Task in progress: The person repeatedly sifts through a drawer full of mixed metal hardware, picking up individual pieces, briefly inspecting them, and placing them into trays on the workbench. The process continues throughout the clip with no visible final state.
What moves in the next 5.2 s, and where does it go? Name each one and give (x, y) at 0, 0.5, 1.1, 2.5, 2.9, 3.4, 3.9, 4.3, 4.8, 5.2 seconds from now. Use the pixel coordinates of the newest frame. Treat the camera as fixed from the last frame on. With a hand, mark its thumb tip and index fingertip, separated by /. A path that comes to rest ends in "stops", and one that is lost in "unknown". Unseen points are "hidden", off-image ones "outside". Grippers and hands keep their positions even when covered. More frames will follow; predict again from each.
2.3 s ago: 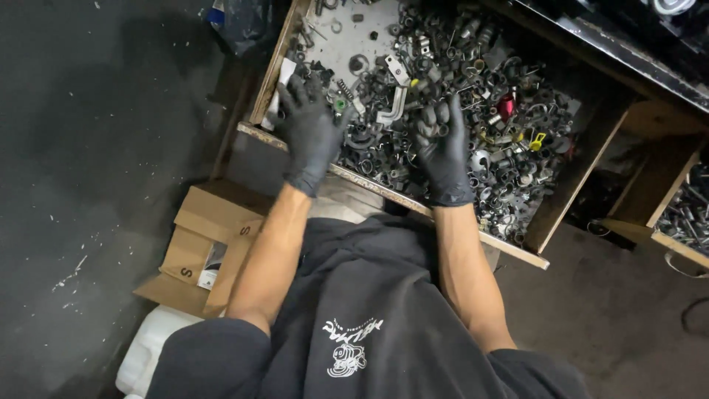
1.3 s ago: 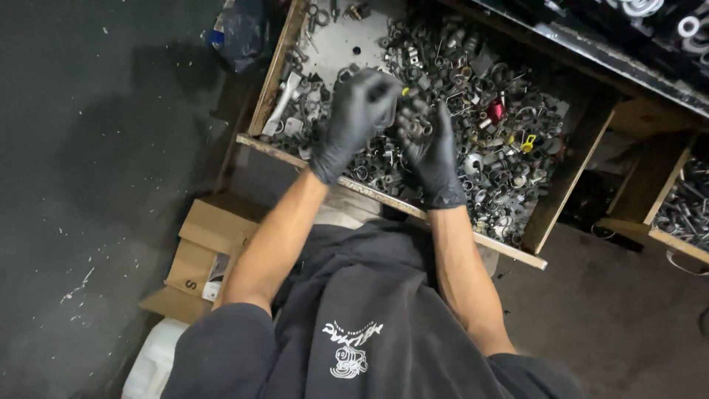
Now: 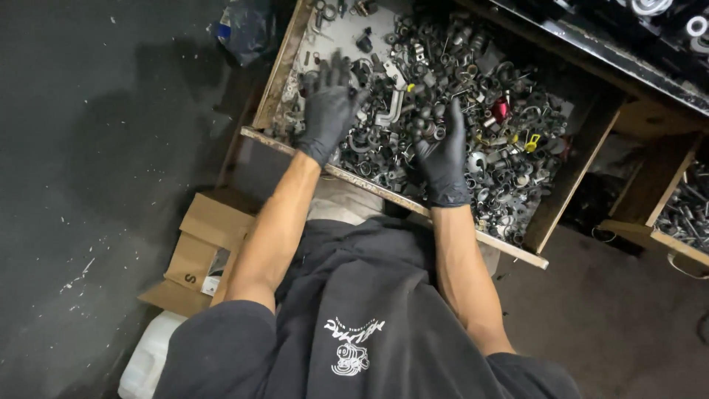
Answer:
long silver metal lever: (339, 112) (339, 112) (339, 112) (339, 112) (339, 112) (339, 112) (364, 112) (382, 113) (403, 114) (394, 115)
left hand: (367, 89)/(346, 57) (314, 58)/(318, 51) (311, 49)/(317, 51) (428, 121)/(427, 110) (427, 115)/(433, 105) (337, 98)/(337, 94) (386, 100)/(378, 102) (375, 109)/(339, 87) (407, 137)/(397, 105) (306, 98)/(307, 83)
right hand: (449, 100)/(434, 102) (452, 98)/(433, 102) (457, 105)/(441, 120) (464, 97)/(430, 94) (463, 98)/(434, 103) (452, 98)/(450, 138) (442, 97)/(415, 109) (450, 98)/(442, 122) (450, 95)/(442, 123) (445, 95)/(439, 129)

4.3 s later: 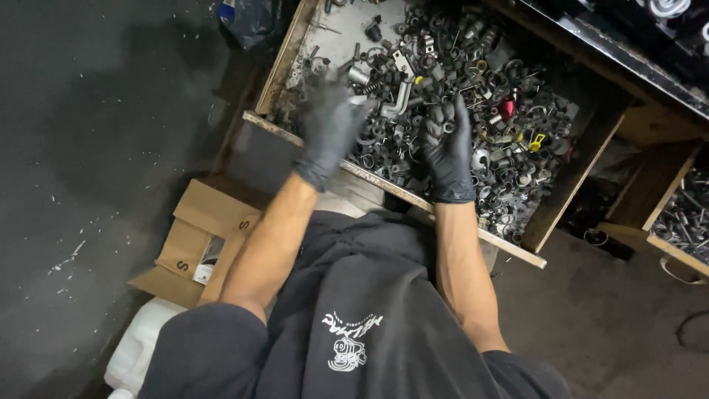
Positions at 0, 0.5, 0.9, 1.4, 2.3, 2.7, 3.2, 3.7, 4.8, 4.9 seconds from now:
handful of small metal rings: (444, 126) (439, 126) (436, 126) (438, 131) (442, 134) (443, 136) (441, 136) (439, 136) (414, 123) (416, 123)
long silver metal lever: (388, 106) (410, 108) (399, 113) stops
left hand: (383, 102)/(347, 78) (414, 132)/(405, 99) (312, 87)/(313, 72) (309, 64)/(314, 57) (309, 59)/(326, 62) (308, 62)/(322, 60) (315, 61)/(323, 54) (328, 75)/(325, 77) (332, 96)/(340, 96) (334, 90)/(341, 92)
right hand: (459, 94)/(449, 119) (459, 92)/(449, 120) (456, 91)/(447, 126) (457, 96)/(446, 128) (459, 102)/(448, 132) (460, 103)/(448, 131) (457, 102)/(446, 131) (453, 103)/(441, 128) (444, 94)/(425, 100) (447, 95)/(428, 103)

